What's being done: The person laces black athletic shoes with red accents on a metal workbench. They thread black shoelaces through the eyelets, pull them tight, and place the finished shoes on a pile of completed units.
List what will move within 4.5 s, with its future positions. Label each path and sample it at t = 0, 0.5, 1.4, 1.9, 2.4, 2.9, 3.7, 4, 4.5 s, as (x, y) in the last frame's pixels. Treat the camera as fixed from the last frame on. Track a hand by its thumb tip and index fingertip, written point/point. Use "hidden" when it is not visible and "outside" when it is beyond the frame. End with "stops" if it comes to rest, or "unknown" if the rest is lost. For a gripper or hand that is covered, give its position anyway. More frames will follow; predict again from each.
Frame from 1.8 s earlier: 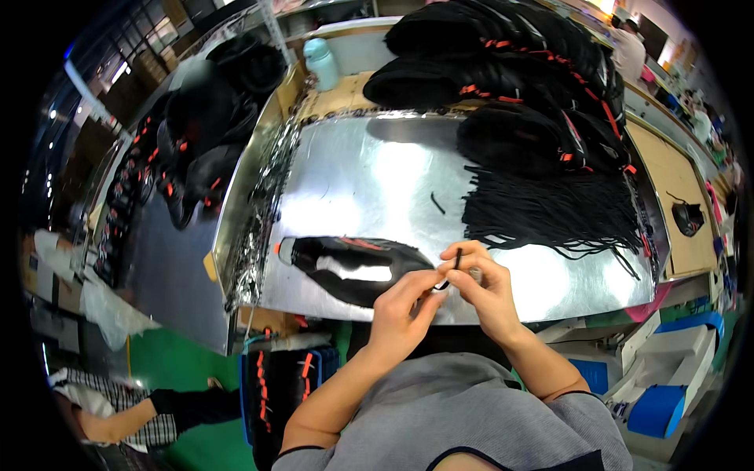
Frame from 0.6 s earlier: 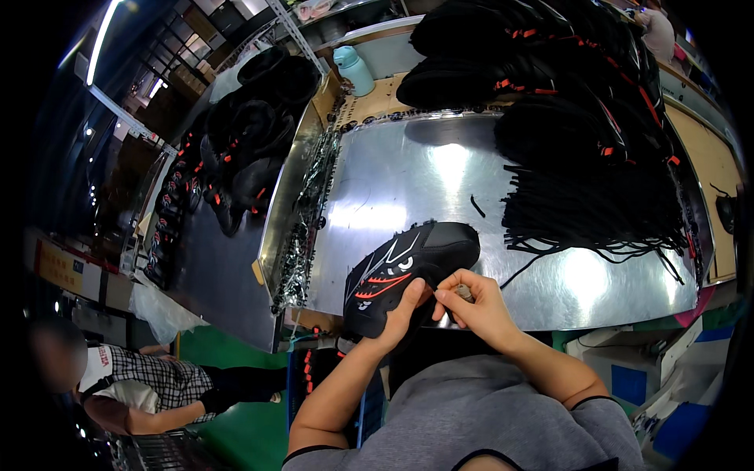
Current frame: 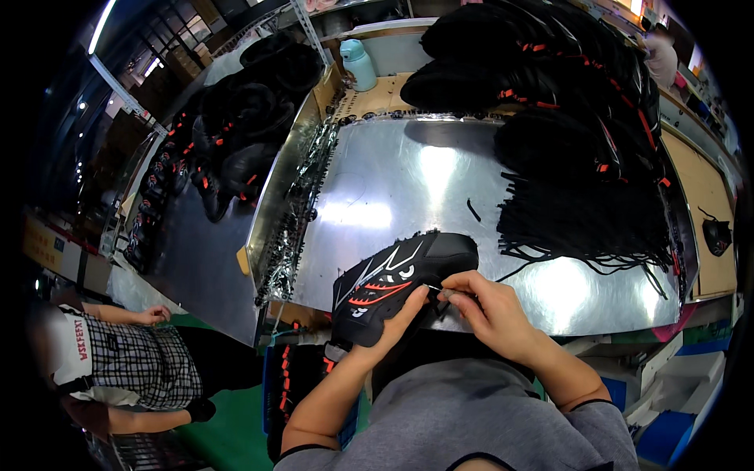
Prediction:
black shoe upper with red accents: (398, 286) (407, 310) (405, 280) (413, 276) (413, 257) (385, 190) (460, 268) stops
black shoelace: (507, 276) hidden hidden (476, 291) (417, 250) (431, 298) (476, 253) (485, 236) (515, 273)
small lacing awl: (448, 292) (460, 276) (477, 254) (479, 247) (467, 269) (523, 370) (487, 259) (491, 265) (481, 288)
left hand: (419, 291)/(422, 287) (441, 277)/(434, 253) (409, 281)/(418, 279) (418, 297)/(422, 292) (412, 301)/(410, 288) (358, 242)/(344, 227) (469, 275)/(459, 271) stops
right hand: (452, 297)/(449, 281) (443, 276)/(449, 257) (460, 262)/(463, 248) (459, 252)/(463, 243) (452, 275)/(458, 268) (511, 376)/(513, 370) (477, 261)/(482, 257) (494, 273)/(495, 266) (485, 290)/(490, 285)

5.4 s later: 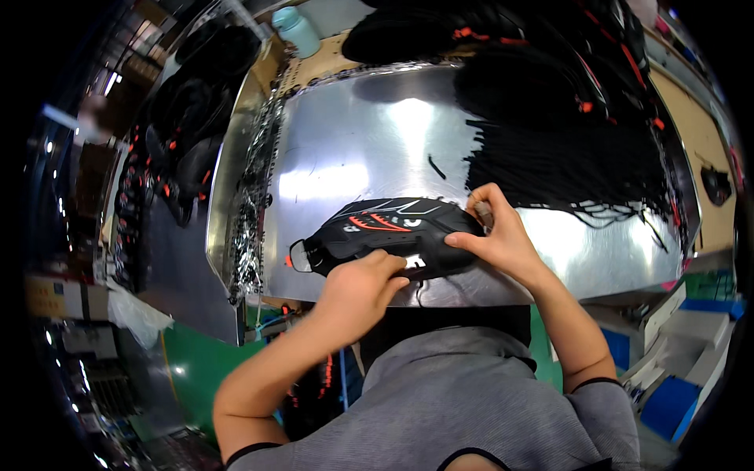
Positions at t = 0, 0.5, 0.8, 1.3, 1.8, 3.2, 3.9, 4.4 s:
black shoe upper with red accents: (391, 237) (384, 241) (386, 240) (437, 254) (434, 230) (425, 253) (426, 255) (426, 249)
black shoelace: (419, 286) (416, 293) (418, 289) (265, 258) (429, 231) (457, 297) (517, 259) (469, 281)
small lacing awl: (484, 213) (471, 237) (470, 228) (519, 234) (523, 212) (473, 264) hidden hidden
left hand: (399, 285)/(404, 270) (391, 261)/(389, 257) (393, 255)/(391, 252) (179, 233)/(179, 228) (405, 241)/(406, 234) (437, 264)/(435, 262) (443, 273)/(444, 263) (429, 243)/(426, 248)
right hand: (447, 242)/(472, 210) (442, 244)/(464, 227) (438, 252)/(457, 227) (492, 255)/(500, 231) (498, 219)/(511, 204) (474, 272)/(484, 262) (454, 267)/(459, 248) (460, 216)/(461, 208)

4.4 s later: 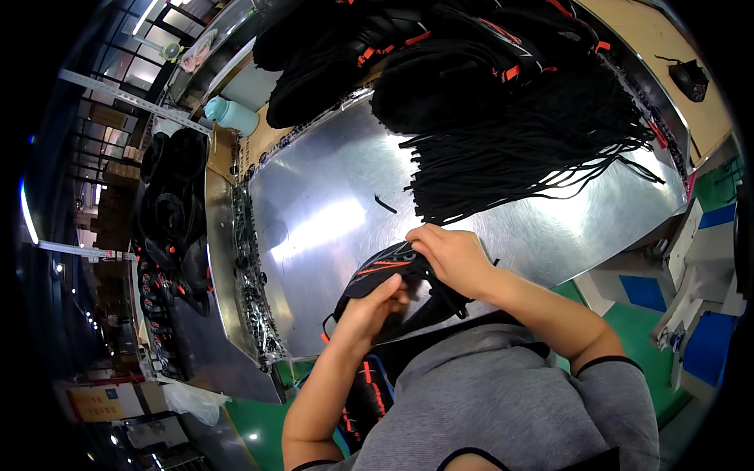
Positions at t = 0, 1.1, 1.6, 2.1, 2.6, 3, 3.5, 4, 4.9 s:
black shoe upper with red accents: (395, 286) (397, 285) (399, 277) (398, 277) (400, 277) (391, 280) (394, 279) (392, 278) (361, 256)
black shoelace: (448, 300) (421, 282) (418, 279) (415, 274) (414, 273) (404, 273) (408, 275) (409, 272) (389, 279)
small lacing awl: hidden hidden (434, 306) (421, 306) (418, 305) (409, 302) (414, 305) (446, 303) (442, 319)
left hand: (397, 279)/(399, 283) (350, 353)/(339, 351) (395, 309)/(390, 306) (399, 310)/(393, 306) (400, 310)/(391, 304) (392, 311)/(384, 298) (391, 310)/(387, 297) (396, 309)/(390, 295) (373, 299)/(369, 290)
right hand: (415, 246)/(415, 237) (413, 241)/(414, 233) (436, 306)/(432, 296) (425, 305)/(431, 301) (425, 306)/(433, 303) (413, 305)/(423, 290) (421, 309)/(427, 291) (434, 303)/(437, 280) (420, 336)/(416, 333)

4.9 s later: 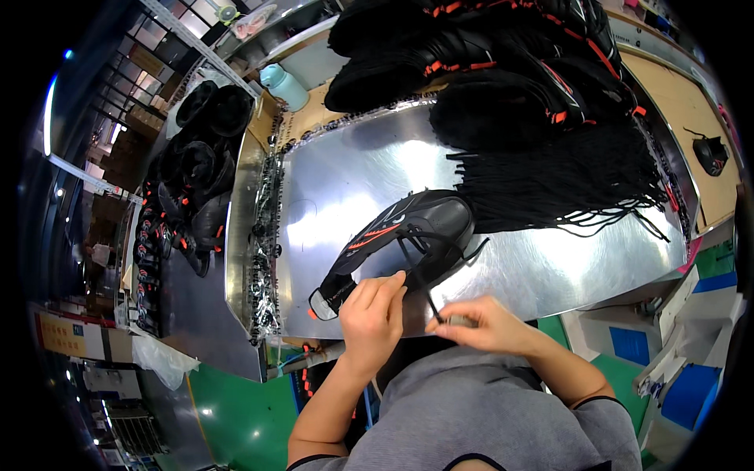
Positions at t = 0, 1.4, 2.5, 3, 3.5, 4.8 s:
black shoe upper with red accents: (398, 245) (400, 263) (418, 283) (407, 286) (413, 298) (419, 289)
black shoelace: (418, 273) (413, 261) (488, 277) (433, 305) (427, 300) (500, 289)
small lacing awl: (459, 320) (442, 277) hidden (443, 290) (446, 264) hidden
left hand: (398, 289)/(399, 278) (415, 283)/(404, 278) (433, 309)/(428, 300) (422, 323)/(423, 319) (410, 305)/(394, 276) (409, 318)/(406, 302)
right hand: (437, 333)/(431, 330) (425, 279)/(429, 260) (494, 267)/(489, 256) (432, 301)/(427, 292) (425, 273)/(418, 269) (411, 311)/(407, 289)

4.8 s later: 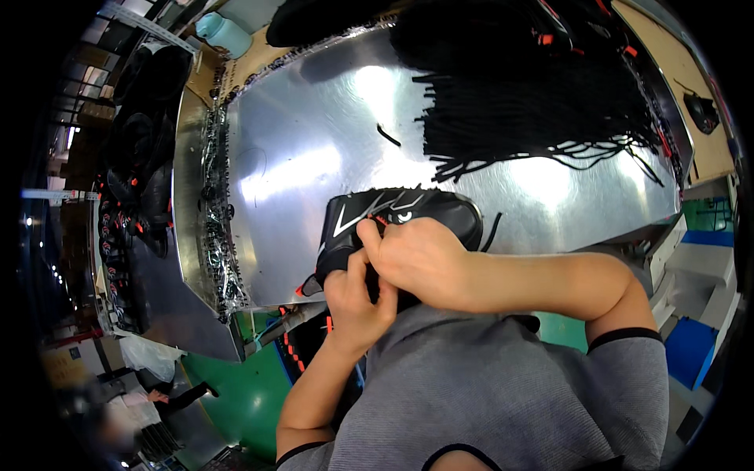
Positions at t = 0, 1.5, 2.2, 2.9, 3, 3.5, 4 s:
black shoe upper with red accents: (395, 235) (391, 222) (367, 192) (371, 220) (373, 220) (385, 214) (385, 221)
black shoelace: (492, 230) (416, 224) (391, 196) (397, 206) (400, 198) (402, 200) (397, 215)
small lacing awl: hidden (467, 216) (453, 212) (429, 202) (424, 201) (431, 238) hidden
left hand: (386, 271)/(380, 253) (405, 267)/(397, 251) (392, 242)/(391, 243) (396, 241)/(384, 225) (397, 240)/(382, 226) (402, 234)/(383, 231) (409, 251)/(402, 248)
right hand: (388, 263)/(380, 236) (459, 223)/(465, 210) (420, 238)/(422, 231) (409, 206)/(409, 194) (406, 204)/(405, 191) (435, 240)/(439, 231) (416, 237)/(424, 225)

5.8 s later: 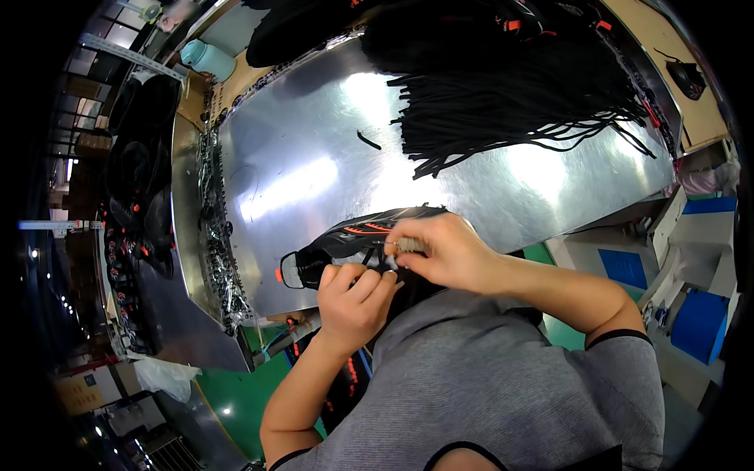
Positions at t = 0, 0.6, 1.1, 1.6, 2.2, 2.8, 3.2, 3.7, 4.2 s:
black shoe upper with red accents: (371, 247) (368, 250) (369, 252) (365, 256) (367, 239) (372, 236) (390, 220) (382, 216) (370, 224)
black shoelace: (377, 253) (391, 268) (407, 271) (398, 271) (394, 244) (366, 236) (389, 255) (383, 252) (383, 220)
small lacing awl: (409, 246) (423, 241) (406, 228) (409, 214) (413, 199) (406, 222) (441, 310) (441, 315) (462, 226)
left hand: (393, 286)/(392, 277) (367, 248)/(348, 228) (384, 257)/(354, 239) (380, 258)/(362, 242) (373, 236)/(329, 205) (367, 256)/(352, 210) (349, 212)/(350, 201) (348, 201)/(349, 193) (366, 262)/(355, 239)
right hand: (399, 253)/(394, 241) (404, 266)/(396, 263) (405, 239)/(406, 227) (410, 258)/(398, 224) (413, 203)/(407, 194) (399, 228)/(391, 208) (408, 282)/(397, 285) (412, 315)/(403, 315) (432, 244)/(430, 237)

